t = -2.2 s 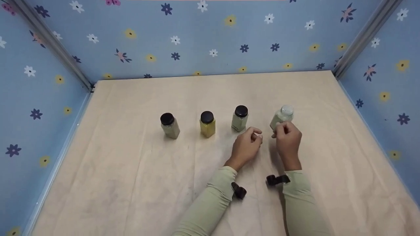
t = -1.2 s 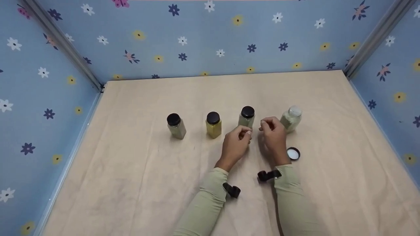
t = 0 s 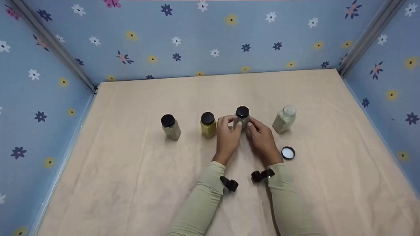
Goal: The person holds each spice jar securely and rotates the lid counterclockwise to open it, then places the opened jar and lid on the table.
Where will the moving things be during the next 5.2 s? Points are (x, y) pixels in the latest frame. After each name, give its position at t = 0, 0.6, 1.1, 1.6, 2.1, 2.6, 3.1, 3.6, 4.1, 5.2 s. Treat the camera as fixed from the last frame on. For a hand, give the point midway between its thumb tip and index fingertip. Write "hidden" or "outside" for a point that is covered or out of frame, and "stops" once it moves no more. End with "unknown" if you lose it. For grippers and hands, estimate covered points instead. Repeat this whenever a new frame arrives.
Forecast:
left hand: (234, 117) (234, 110) stops

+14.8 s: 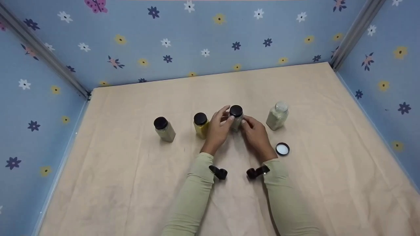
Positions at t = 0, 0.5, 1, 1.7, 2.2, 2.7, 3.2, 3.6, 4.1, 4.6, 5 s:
black spice jar lid with white lining: (236, 110) (236, 110) (236, 110) (236, 110) (236, 110) (236, 110) (236, 110) (236, 109) (232, 112) (228, 119) (226, 123)
left hand: (227, 108) (229, 107) (232, 106) (230, 108) (228, 108) (231, 106) (231, 107) (231, 105) (227, 108) (223, 115) (221, 120)

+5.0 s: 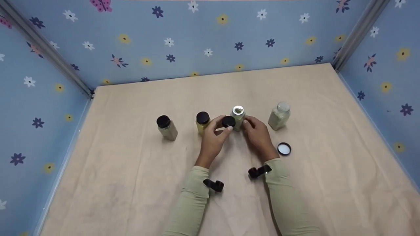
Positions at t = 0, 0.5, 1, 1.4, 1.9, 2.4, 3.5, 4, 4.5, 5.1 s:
black spice jar lid with white lining: (228, 122) (230, 128) (232, 133) (231, 133) (234, 134) (234, 134) (241, 145) stops
left hand: (223, 119) (227, 125) (229, 131) (228, 131) (230, 130) (232, 130) (238, 142) (239, 144) (236, 140) (215, 129)

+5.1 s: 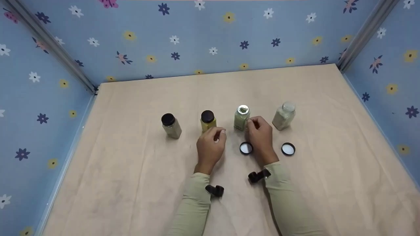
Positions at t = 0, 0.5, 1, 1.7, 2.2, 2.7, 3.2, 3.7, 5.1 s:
left hand: (219, 128) (206, 125) (200, 123) (196, 121) (195, 121) (197, 121) (195, 117) (195, 112) (203, 112)
right hand: (244, 118) (234, 121) (218, 121) (212, 118) (209, 118) stops

